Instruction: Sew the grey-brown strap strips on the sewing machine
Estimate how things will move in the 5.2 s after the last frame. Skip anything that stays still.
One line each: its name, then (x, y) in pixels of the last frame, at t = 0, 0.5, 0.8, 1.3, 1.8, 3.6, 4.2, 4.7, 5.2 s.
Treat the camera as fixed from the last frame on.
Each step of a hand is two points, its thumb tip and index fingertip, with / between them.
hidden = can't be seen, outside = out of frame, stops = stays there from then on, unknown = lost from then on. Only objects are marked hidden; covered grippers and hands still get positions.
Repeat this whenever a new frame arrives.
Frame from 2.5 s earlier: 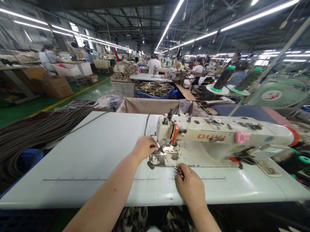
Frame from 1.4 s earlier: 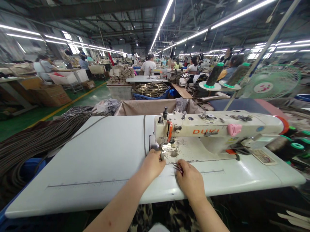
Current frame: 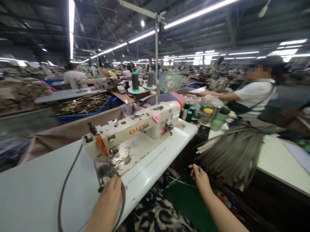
small thread snips: (198, 168) (209, 166) (205, 163) (202, 164) (192, 170) (153, 165) stops
grey-brown strap strip: (60, 209) (122, 200) (123, 199) (123, 197) (126, 196) (126, 183) (100, 155) (92, 146) (91, 143)
grey-brown strap strip: hidden hidden (201, 165) (190, 173) (190, 168) (145, 163) (144, 166) stops
left hand: (121, 185)/(123, 181) (122, 184)/(121, 178) (123, 185)/(121, 178) (122, 184)/(121, 179) (123, 184)/(122, 178) (119, 180)/(120, 175) (117, 181)/(120, 176) (121, 179)/(120, 177) (116, 176)/(117, 172)
right hand: (193, 163)/(189, 168) (205, 163)/(207, 165) (199, 161)/(201, 165) (195, 160)/(194, 164) (184, 166)/(184, 170) (144, 168)/(146, 163) stops

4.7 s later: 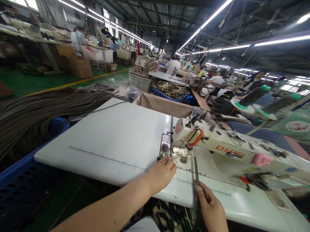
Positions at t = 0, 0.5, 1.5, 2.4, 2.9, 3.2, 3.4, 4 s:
small thread snips: (206, 194) (205, 194) (195, 199) (177, 179) (176, 175) (182, 177) (181, 176) (159, 157)
grey-brown strap strip: (171, 127) (172, 124) (171, 122) (171, 121) (171, 121) (165, 121) (159, 122) (145, 126)
grey-brown strap strip: (198, 184) (197, 184) (188, 186) (172, 173) (172, 169) (175, 166) (176, 165) (174, 156)
left hand: (174, 171)/(174, 168) (172, 164)/(173, 162) (165, 146)/(169, 142) unknown
right hand: (197, 185)/(196, 182) (197, 185)/(195, 182) (189, 190)/(189, 177) (175, 177)/(172, 167) (175, 174)/(173, 164) (179, 172)/(178, 165) (176, 169)/(173, 169) (160, 153)/(154, 159)

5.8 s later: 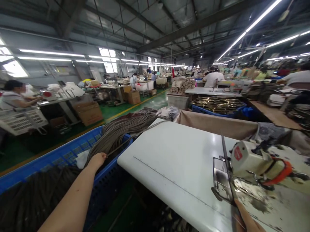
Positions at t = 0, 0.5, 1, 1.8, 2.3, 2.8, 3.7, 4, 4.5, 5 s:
small thread snips: hidden hidden hidden (238, 228) outside outside outside stops
grey-brown strap strip: (138, 134) (139, 135) (145, 130) hidden hidden hidden hidden hidden hidden hidden
grey-brown strap strip: hidden hidden hidden (235, 203) (241, 216) (230, 173) (229, 150) (229, 146) (228, 144) (214, 144)
left hand: (106, 157)/(107, 159) (111, 166)/(111, 168) (113, 160)/(114, 161) (221, 201)/(230, 193) (235, 213)/(238, 201) (233, 211)/(237, 201) (232, 202)/(234, 189) (229, 195)/(234, 189) (230, 174)/(234, 175) (228, 176)/(229, 176)

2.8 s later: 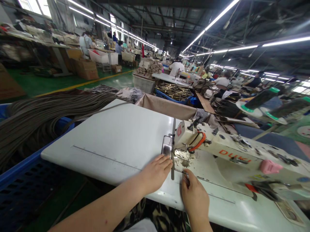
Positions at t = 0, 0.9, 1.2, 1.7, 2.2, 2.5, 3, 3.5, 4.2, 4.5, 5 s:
small thread snips: (186, 180) (185, 179) (185, 179) (186, 180) (185, 179) (186, 179) (185, 179) (184, 180) (210, 211) outside outside
grey-brown strap strip: (173, 145) (176, 127) (176, 125) (176, 123) (167, 124) (160, 125) (157, 130) (161, 136) (140, 154) (142, 143) (165, 179)
left hand: (169, 172)/(174, 164) (171, 165)/(174, 156) (170, 161)/(174, 156) (173, 146)/(176, 145) (172, 147)/(173, 147) (168, 150)/(168, 151) (167, 157)/(169, 156) (172, 163)/(172, 162) (173, 178)/(176, 171) (171, 176)/(172, 168) (171, 175)/(172, 168)
right hand: (186, 178)/(184, 170) (186, 181)/(184, 171) (186, 181)/(184, 171) (187, 181)/(185, 172) (187, 182)/(185, 172) (187, 182)/(185, 173) (187, 182)/(184, 172) (187, 183)/(184, 173) (208, 200)/(198, 195) outside outside

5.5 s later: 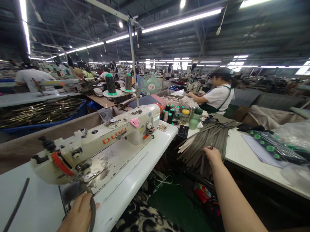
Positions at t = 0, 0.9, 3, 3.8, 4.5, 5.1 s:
small thread snips: (211, 147) (184, 164) (142, 174) (137, 177) (137, 178) (128, 188)
grey-brown strap strip: (93, 211) (97, 211) (97, 201) (52, 166) (51, 162) (54, 156)
grey-brown strap strip: (203, 151) (185, 158) (135, 170) (129, 173) (129, 176) (119, 186)
left hand: (92, 201)/(92, 193) (94, 202)/(95, 194) (87, 200)/(92, 191) (88, 199)/(92, 192) (83, 195)/(87, 189) (77, 190)/(79, 181)
right hand: (202, 144)/(204, 147) (176, 161)/(176, 165) (134, 181)/(135, 172) (126, 183)/(131, 174) (126, 184)/(130, 175) (116, 194)/(118, 182)

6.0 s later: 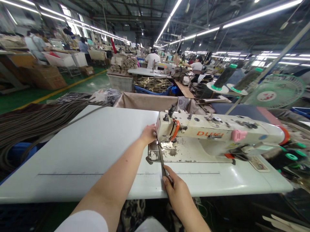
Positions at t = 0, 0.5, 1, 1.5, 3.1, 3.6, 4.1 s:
small thread snips: (169, 177) (168, 174) (167, 172) (147, 159) (163, 170) stops
grey-brown strap strip: (158, 117) (157, 117) (145, 119) (130, 126) (56, 129) (61, 127) (66, 125)
grey-brown strap strip: (163, 171) (163, 166) (162, 162) (161, 154) (159, 150) stops
left hand: (158, 135)/(161, 129) (158, 133)/(159, 132) (149, 129)/(147, 132) (135, 148)/(133, 148) outside unknown
right hand: (165, 176)/(163, 165) (165, 173)/(164, 162) (162, 170)/(161, 167) (147, 156)/(143, 163) (162, 167)/(161, 157) stops

